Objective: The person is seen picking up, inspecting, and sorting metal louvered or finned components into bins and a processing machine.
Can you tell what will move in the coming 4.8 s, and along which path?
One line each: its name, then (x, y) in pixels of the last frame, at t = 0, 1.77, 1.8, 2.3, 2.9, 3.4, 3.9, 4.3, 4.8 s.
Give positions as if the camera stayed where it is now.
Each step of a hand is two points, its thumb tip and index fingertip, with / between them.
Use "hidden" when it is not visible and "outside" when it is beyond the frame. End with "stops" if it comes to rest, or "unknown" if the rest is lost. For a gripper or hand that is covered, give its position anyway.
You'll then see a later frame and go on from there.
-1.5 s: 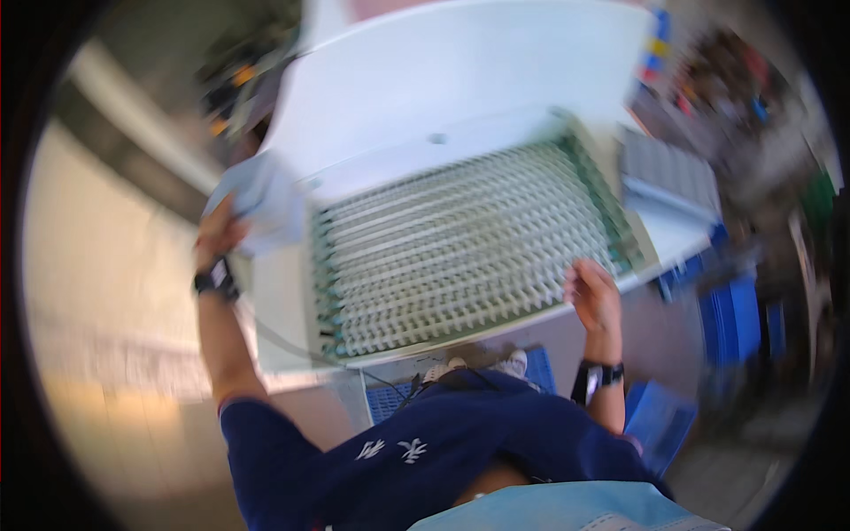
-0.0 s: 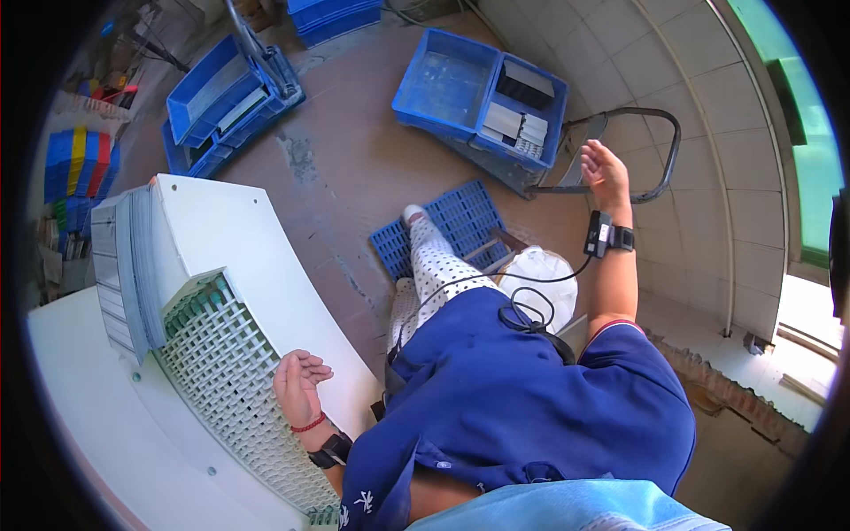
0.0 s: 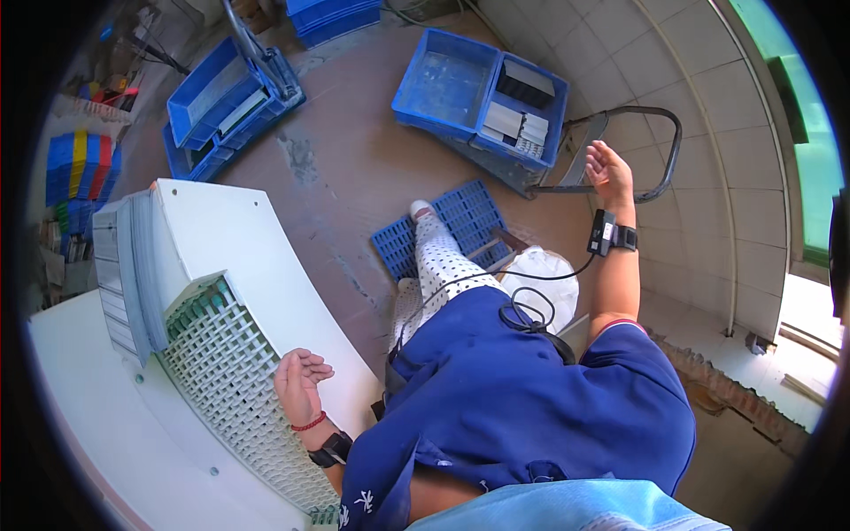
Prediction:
left hand: (289, 357)/(304, 355) (364, 58)/(370, 64) (368, 57)/(373, 64) (411, 79)/(415, 85) (427, 94)/(431, 101) stops
right hand: (602, 144)/(595, 144) (533, 125)/(531, 129) (532, 124)/(530, 127) (523, 110)/(527, 107) (524, 101)/(524, 92) stops

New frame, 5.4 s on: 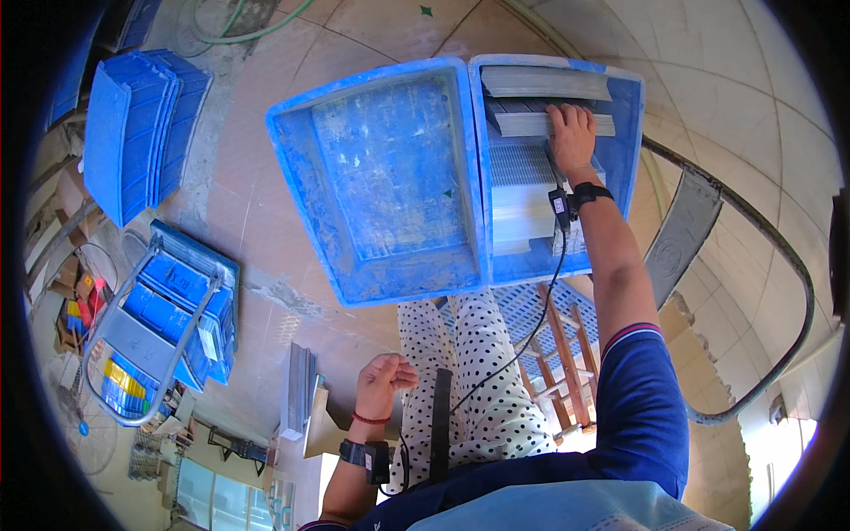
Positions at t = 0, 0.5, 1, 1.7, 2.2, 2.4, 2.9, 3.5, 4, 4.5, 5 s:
stack of large dark perforated metal sheets: (550, 122) (549, 115) (549, 127) (563, 135) (489, 298) (432, 315) (374, 327) (374, 352) (351, 383) (278, 508) outside
stack of large dark perforated metal sheets: (546, 82) (546, 82) (546, 82) (546, 82) (546, 82) (546, 82) (546, 83) (542, 95) (601, 227) (578, 408) outside
left hand: (391, 359)/(404, 361) (389, 353)/(401, 357) (387, 354)/(398, 356) (391, 357)/(403, 358) (449, 340)/(422, 272) (423, 342)/(416, 297) (363, 368)/(352, 326) (363, 393)/(360, 342) (354, 421)/(338, 373) (283, 509)/(261, 465) outside
right hand: (558, 123)/(553, 105) (556, 118)/(548, 101) (554, 127)/(546, 109) (600, 173)/(598, 139) (507, 327)/(500, 285) (475, 342)/(466, 297) (547, 105)/(536, 73) (553, 102)/(546, 83) (620, 247)/(622, 200) (630, 413)/(635, 349) outside/(572, 524)

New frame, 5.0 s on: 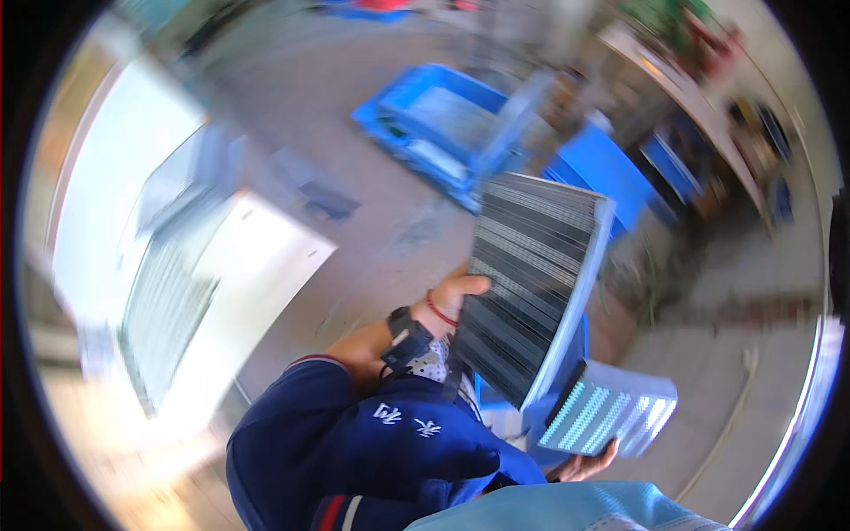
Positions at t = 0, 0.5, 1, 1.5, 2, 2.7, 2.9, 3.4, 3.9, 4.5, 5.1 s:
stack of large dark perforated metal sheets: (531, 283) (284, 341) (179, 434) (159, 432) (152, 433) (117, 304) (119, 266) (146, 130) (157, 134) stops
stack of large dark perforated metal sheets: (608, 412) (608, 266) (287, 184) (235, 92) (191, 125) (179, 154) stops
left hand: (483, 282)/(513, 263) (252, 391)/(261, 343) (181, 471)/(172, 446) (165, 468)/(160, 449) (152, 460)/(152, 445) (98, 312)/(109, 292) (88, 255)/(109, 238) (113, 285)/(130, 283) (130, 299)/(148, 304) (175, 305)/(204, 320) (366, 360)/(386, 383)
right hand: (611, 443)/(612, 431) (638, 220)/(623, 210) (287, 174)/(291, 161) (221, 86)/(236, 87) (185, 114)/(211, 142) (121, 332)/(138, 299) (123, 308)/(139, 265) (136, 140)/(153, 131) (130, 165)/(161, 171) (273, 321)/(284, 324) (499, 444)/(492, 440)

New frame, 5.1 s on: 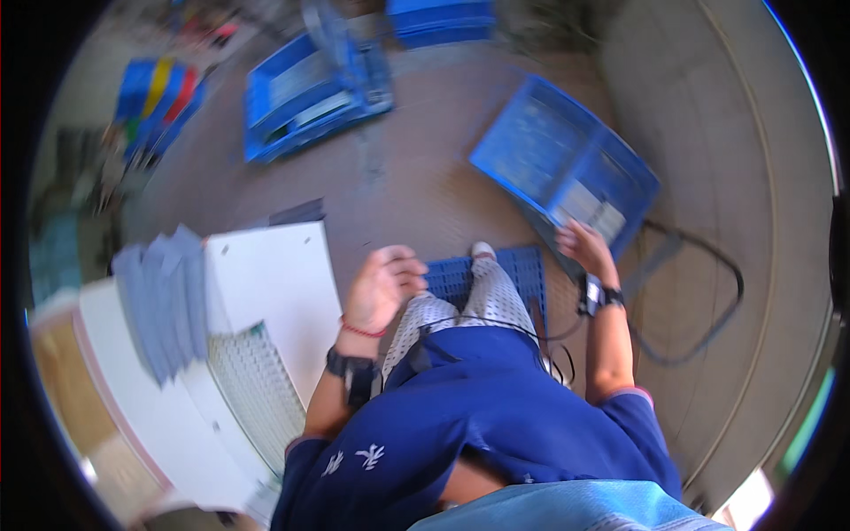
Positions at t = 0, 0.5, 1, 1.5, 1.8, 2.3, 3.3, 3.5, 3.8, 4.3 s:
stack of small silver louvered plates: (580, 202) (580, 202) (580, 202) (580, 202) (580, 202) (580, 202) (588, 194) (587, 192) (591, 185) (594, 185)
left hand: (368, 250)/(407, 253) (376, 242)/(407, 245) (367, 257)/(395, 259) (363, 245)/(387, 251) (378, 224)/(401, 232) (447, 173)/(467, 186) (488, 197)/(502, 209) stops
right hand: (572, 222)/(564, 226) (577, 213)/(574, 216) (574, 221)/(576, 224) (587, 237)/(589, 241) (589, 240)/(592, 244) (606, 228)/(607, 232) (574, 208)/(582, 184) (577, 206)/(586, 183) (581, 199)/(590, 183) (589, 199)/(596, 189)

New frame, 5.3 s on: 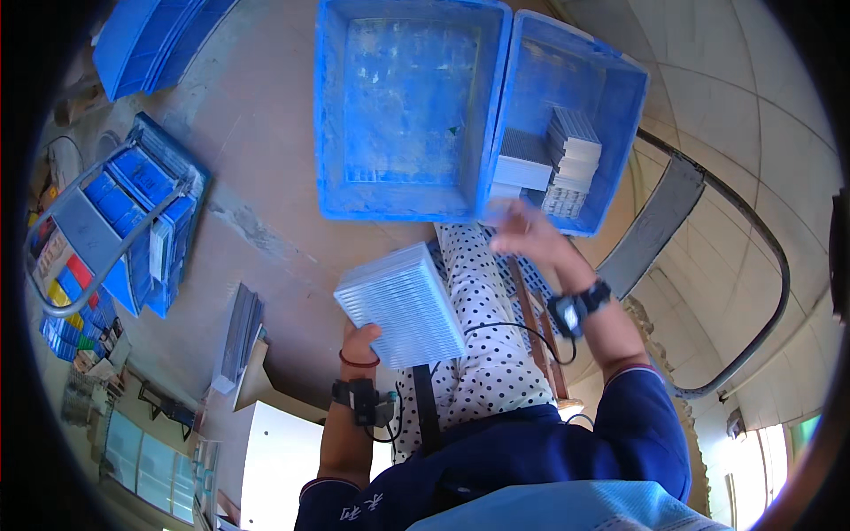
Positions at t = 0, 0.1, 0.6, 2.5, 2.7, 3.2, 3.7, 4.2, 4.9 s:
stack of small silver louvered plates: (401, 308) (394, 307) (394, 317) (386, 524) outside (449, 526) stops
stack of small silver louvered plates: (525, 158) (525, 158) (530, 157) (210, 492) (235, 530) outside outside outside outside
left hand: (380, 328)/(383, 290) (370, 330)/(375, 292) (368, 342)/(378, 306) (400, 527)/(385, 516) outside (457, 530)/(459, 518) outside outside outside
right hand: (491, 255)/(495, 211) (521, 206)/(543, 161) (526, 168)/(521, 135) outside/(243, 495) outside outside outside outside outside

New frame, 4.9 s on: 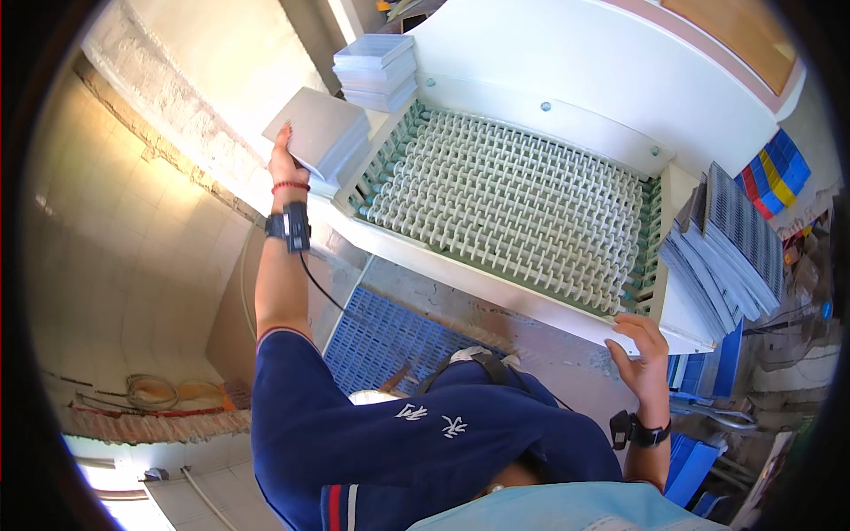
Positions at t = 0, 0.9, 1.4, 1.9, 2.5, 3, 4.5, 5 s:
stack of small silver louvered plates: (316, 130) (334, 137) (334, 137) (334, 137) (334, 137) (334, 137) hidden hidden
left hand: (286, 128)/(296, 127) (277, 116)/(274, 119) (535, 273)/(535, 277) (671, 290)/(683, 286) (653, 281)/(664, 272) (678, 343)/(688, 333) (650, 389)/(669, 384) (601, 454)/(608, 458)
right hand: (610, 345)/(619, 329) (646, 365)/(655, 358) (615, 420)/(619, 416) (587, 425)/(591, 421) (577, 432)/(579, 430) (616, 429)/(618, 426) (415, 509)/(412, 506) (433, 513)/(429, 514)

